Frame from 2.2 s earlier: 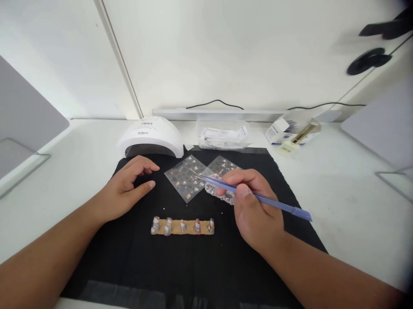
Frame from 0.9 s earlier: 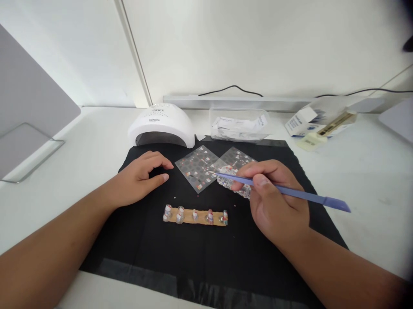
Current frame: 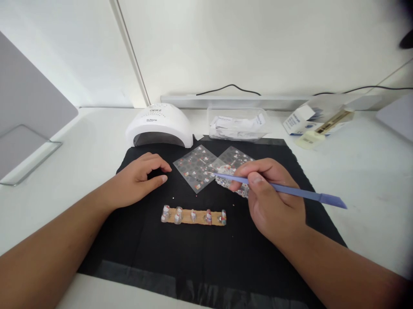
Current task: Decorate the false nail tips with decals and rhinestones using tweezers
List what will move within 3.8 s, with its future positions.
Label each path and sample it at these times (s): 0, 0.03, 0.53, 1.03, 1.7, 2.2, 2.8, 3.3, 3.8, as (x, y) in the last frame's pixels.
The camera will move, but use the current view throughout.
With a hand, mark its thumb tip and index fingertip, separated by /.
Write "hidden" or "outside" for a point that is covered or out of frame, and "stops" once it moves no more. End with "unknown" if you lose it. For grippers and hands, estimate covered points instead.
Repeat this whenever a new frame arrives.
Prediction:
purple tweezers: (274, 187) (274, 187) (275, 184) (285, 179) (309, 177) (281, 165) (274, 160) (277, 175) (277, 183)
left hand: (166, 176)/(169, 173) (166, 176)/(169, 173) (167, 175)/(169, 173) (171, 170)/(171, 170) (170, 172)/(171, 160) unknown
right hand: (250, 170)/(240, 175) (250, 170)/(240, 174) (256, 167)/(244, 168) (267, 162)/(253, 166) (276, 153)/(268, 148) (250, 152)/(253, 131) (251, 152)/(246, 147) (247, 163)/(243, 162) (248, 171)/(240, 170)

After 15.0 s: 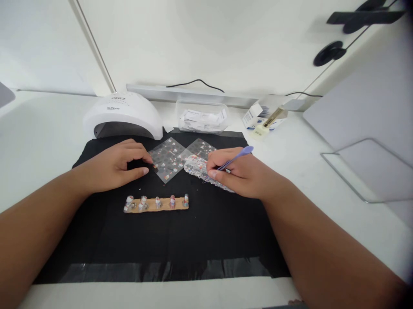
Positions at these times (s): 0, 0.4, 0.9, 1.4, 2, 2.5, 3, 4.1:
purple tweezers: (228, 163) (229, 163) (233, 158) (232, 158) (227, 159) (227, 159) (232, 158) (302, 182)
right hand: (208, 170)/(214, 179) (209, 171)/(217, 180) (212, 164)/(220, 174) (212, 163)/(216, 172) (212, 163)/(213, 171) (214, 162)/(214, 171) (213, 165)/(217, 175) (272, 188)/(260, 190)

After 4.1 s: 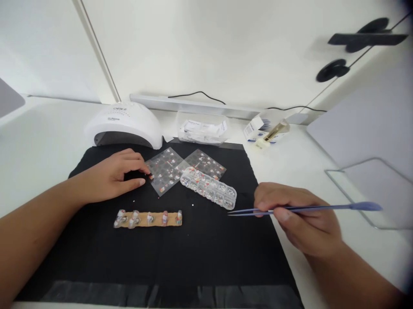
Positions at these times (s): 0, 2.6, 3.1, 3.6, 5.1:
purple tweezers: (300, 209) (287, 210) (286, 210) (286, 208) (234, 204)
right hand: (268, 211)/(256, 213) (247, 211)/(246, 217) (247, 210)/(246, 217) (251, 208)/(248, 216) (217, 203)/(207, 210)

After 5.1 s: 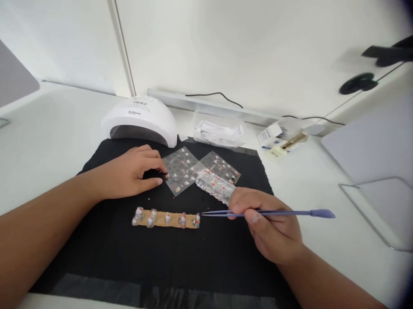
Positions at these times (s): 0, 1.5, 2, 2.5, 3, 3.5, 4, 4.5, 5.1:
purple tweezers: (266, 213) (278, 221) (280, 226) (277, 227) (279, 228) (281, 228) (293, 222) (271, 241) (264, 244)
left hand: (162, 179)/(166, 176) (188, 224)/(188, 218) (196, 230)/(198, 222) (194, 231)/(197, 225) (193, 231)/(198, 225) (191, 230)/(197, 226) (189, 232)/(195, 226) (183, 222)/(192, 213) (181, 221)/(191, 211)
right hand: (246, 210)/(233, 216) (244, 218)/(232, 222) (241, 224)/(234, 233) (238, 225)/(231, 232) (239, 225)/(232, 234) (242, 227)/(234, 235) (258, 225)/(245, 233) (232, 241)/(229, 251) (225, 241)/(223, 250)

